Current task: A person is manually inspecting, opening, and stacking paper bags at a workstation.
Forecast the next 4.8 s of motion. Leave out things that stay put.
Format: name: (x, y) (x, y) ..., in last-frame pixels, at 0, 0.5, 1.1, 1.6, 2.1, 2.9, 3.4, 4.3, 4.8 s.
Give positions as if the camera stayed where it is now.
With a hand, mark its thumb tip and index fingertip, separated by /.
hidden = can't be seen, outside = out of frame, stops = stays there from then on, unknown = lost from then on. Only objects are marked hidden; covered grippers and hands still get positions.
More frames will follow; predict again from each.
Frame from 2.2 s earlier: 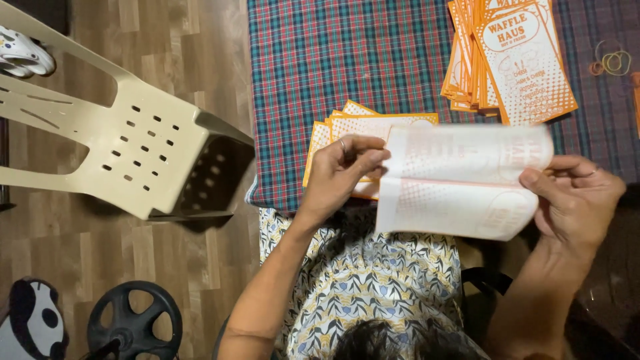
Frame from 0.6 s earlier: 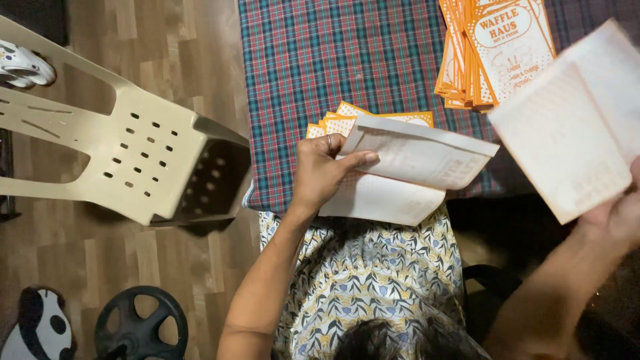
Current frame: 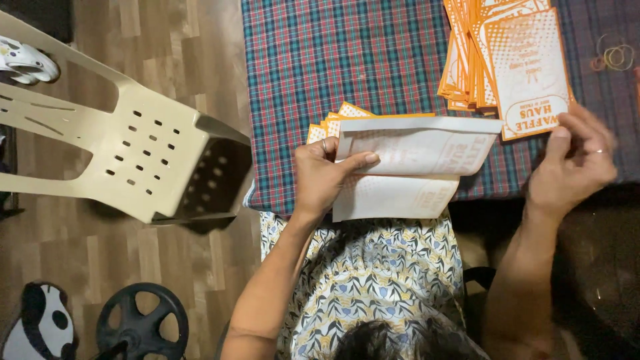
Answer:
orange and white paper bag: (527, 74) (522, 72) (522, 72) (522, 72) (522, 72) (522, 72) (521, 72) (399, 182) (407, 199)
orange and white paper bag: (410, 168) (423, 182) (420, 172) (571, 204) (430, 135) (368, 146) (338, 120) stops
orange and white paper bag: hidden hidden (345, 187) (382, 162) (330, 162) hidden hidden hidden hidden
left hand: (375, 157)/(353, 162) (390, 173)/(384, 164) (362, 150)/(353, 169) (344, 143)/(354, 133) (332, 150)/(336, 141) (282, 126)/(310, 117) (356, 166)/(358, 151) (355, 157)/(362, 117) (368, 169)/(337, 173)
right hand: (563, 131)/(559, 115) (474, 163)/(492, 158) (485, 155)/(501, 151) (627, 195)/(618, 179) (497, 130)/(512, 121) (420, 163)/(413, 165) (511, 133)/(519, 120) (489, 175)/(498, 176) (481, 191)/(492, 152)

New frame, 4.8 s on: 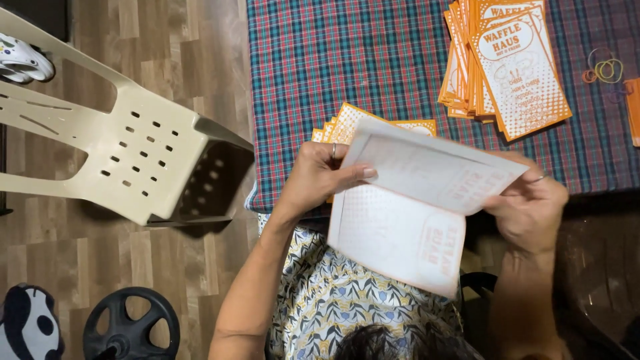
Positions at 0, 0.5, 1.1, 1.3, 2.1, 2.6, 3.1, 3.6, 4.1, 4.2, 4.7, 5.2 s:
orange and white paper bag: (415, 200) (416, 189) (423, 182) (508, 187) (380, 157) (364, 146) stops
orange and white paper bag: hidden hidden (344, 191) (383, 156) hidden hidden hidden hidden hidden hidden hidden hidden
orange and white paper bag: (521, 76) (521, 76) (521, 76) (521, 76) (521, 76) (522, 73) (484, 83) (448, 99) (435, 124) (431, 124) (428, 128) (430, 189)
left hand: (372, 172)/(342, 175) (373, 168)/(359, 170) (354, 149)/(353, 164) (343, 141)/(344, 141) (293, 119)/(299, 100) (355, 172)/(353, 154) (430, 189)/(431, 156) (432, 179)/(419, 132) (415, 171)/(387, 109) (412, 170)/(382, 109) (409, 157)/(421, 136) (386, 167)/(383, 164)
right hand: (483, 195)/(492, 157) (459, 183)/(476, 169) (480, 171)/(499, 150) (557, 193)/(569, 178) (430, 168)/(410, 166) (522, 139)/(524, 115) (517, 139)/(538, 126) (430, 182)/(439, 164) (432, 179)/(433, 157) (432, 175)/(427, 155) (411, 178)/(400, 169) (482, 158)/(497, 153)

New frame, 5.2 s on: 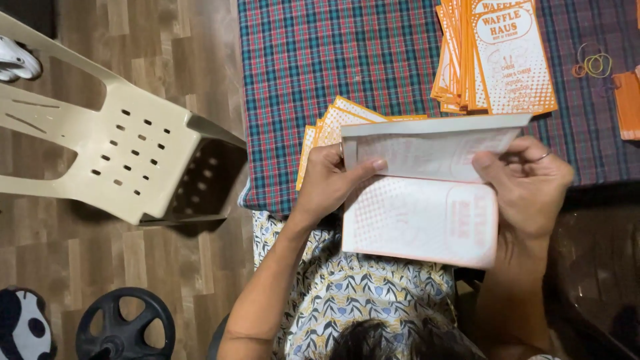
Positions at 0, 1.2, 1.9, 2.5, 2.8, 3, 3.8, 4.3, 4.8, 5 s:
orange and white paper bag: (425, 185) (403, 182) (420, 182) (531, 189) (556, 196) (533, 186) (426, 182) (417, 177) stops
orange and white paper bag: hidden hidden hidden (377, 125) (371, 139) (370, 157) (339, 111) stops
left hand: (381, 163)/(378, 161) (369, 168)/(359, 153) (388, 163)/(378, 152) (341, 128)/(327, 134) (343, 123)/(334, 124) (325, 136)/(345, 125) (389, 161)/(384, 161) (389, 162)/(380, 156) (389, 164)/(380, 152) (380, 163)/(374, 156)
right hand: (477, 153)/(491, 148) (454, 161)/(466, 148) (470, 164)/(488, 154) (582, 179)/(604, 152) (609, 178)/(611, 162) (577, 170)/(586, 150) (477, 159)/(486, 150) (465, 162)/(481, 148) (465, 162)/(478, 158) (469, 162)/(480, 158)

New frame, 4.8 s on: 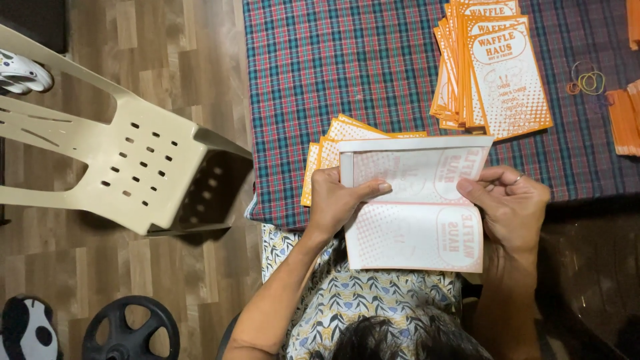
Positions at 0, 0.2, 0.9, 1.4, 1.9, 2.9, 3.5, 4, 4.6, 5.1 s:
orange and white paper bag: (415, 203) (416, 202) (442, 200) (429, 201) (423, 203) (430, 205) (417, 205) (411, 164) hidden hidden
orange and white paper bag: hidden hidden hidden hidden hidden (358, 176) (342, 172) (242, 187) (333, 206) (401, 158)
orange and white paper bag: hidden hidden hidden hidden hidden (399, 140) (380, 141) (193, 130) (283, 131) hidden
left hand: (388, 186)/(379, 174) (379, 185)/(374, 178) (365, 169)/(367, 184) (392, 189)/(377, 195) (373, 184)/(378, 184) (372, 189)/(370, 180) (358, 184)/(349, 194) (197, 182)/(192, 188) (278, 180)/(265, 182) (223, 176)/(217, 182)
right hand: (462, 183)/(473, 179) (465, 182)/(476, 178) (490, 185)/(508, 182) (480, 193)/(494, 186) (472, 188)/(488, 179) (479, 191)/(492, 186) (461, 189)/(477, 182) (464, 155)/(474, 144) (446, 167)/(428, 156) (447, 158)/(456, 154)

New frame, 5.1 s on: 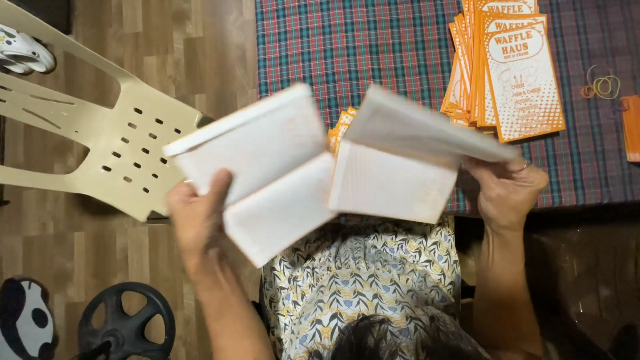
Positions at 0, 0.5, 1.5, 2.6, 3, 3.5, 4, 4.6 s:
orange and white paper bag: (410, 155) (395, 169) hidden hidden hidden hidden hidden hidden
orange and white paper bag: (262, 180) (292, 178) (386, 166) hidden hidden hidden hidden hidden
orange and white paper bag: hidden hidden (212, 167) (392, 174) (377, 149) stops
orange and white paper bag: (525, 80) (525, 80) (525, 80) (525, 80) (530, 95) (461, 137) (474, 148) (462, 176)
left hand: (231, 165)/(224, 171) (260, 184)/(249, 175) (172, 178)/(170, 171) (351, 170)/(357, 161) (380, 172)/(395, 153) (439, 172)/(435, 144) (400, 162)/(405, 150) (412, 209)/(411, 164)
right hand: (457, 157)/(467, 153) (439, 170)/(431, 164) (440, 165)/(437, 174) (495, 142)/(522, 120) (563, 141)/(564, 144) (449, 177)/(441, 179) (545, 152)/(558, 122) (501, 155)/(518, 137)

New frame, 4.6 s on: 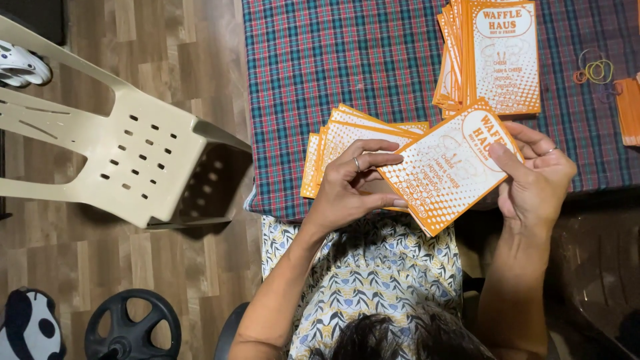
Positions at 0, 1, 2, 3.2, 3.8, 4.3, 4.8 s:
orange and white paper bag: (452, 168) (415, 197) (420, 201) (502, 133) stops
orange and white paper bag: hidden hidden (421, 129) (399, 219) (370, 223) (364, 220) (374, 223)
left hand: (403, 203)/(400, 159) (385, 191)/(373, 192) (374, 184)/(368, 174) (405, 181)/(390, 191) (377, 179)/(358, 187) (371, 182)/(353, 195) (375, 185)/(355, 199)
right hand: (492, 146)/(508, 127) (462, 175)/(481, 171) (464, 183)/(480, 174) (435, 188)/(466, 152) (406, 161)/(412, 142) (394, 164)/(400, 145) (401, 167)/(400, 159)

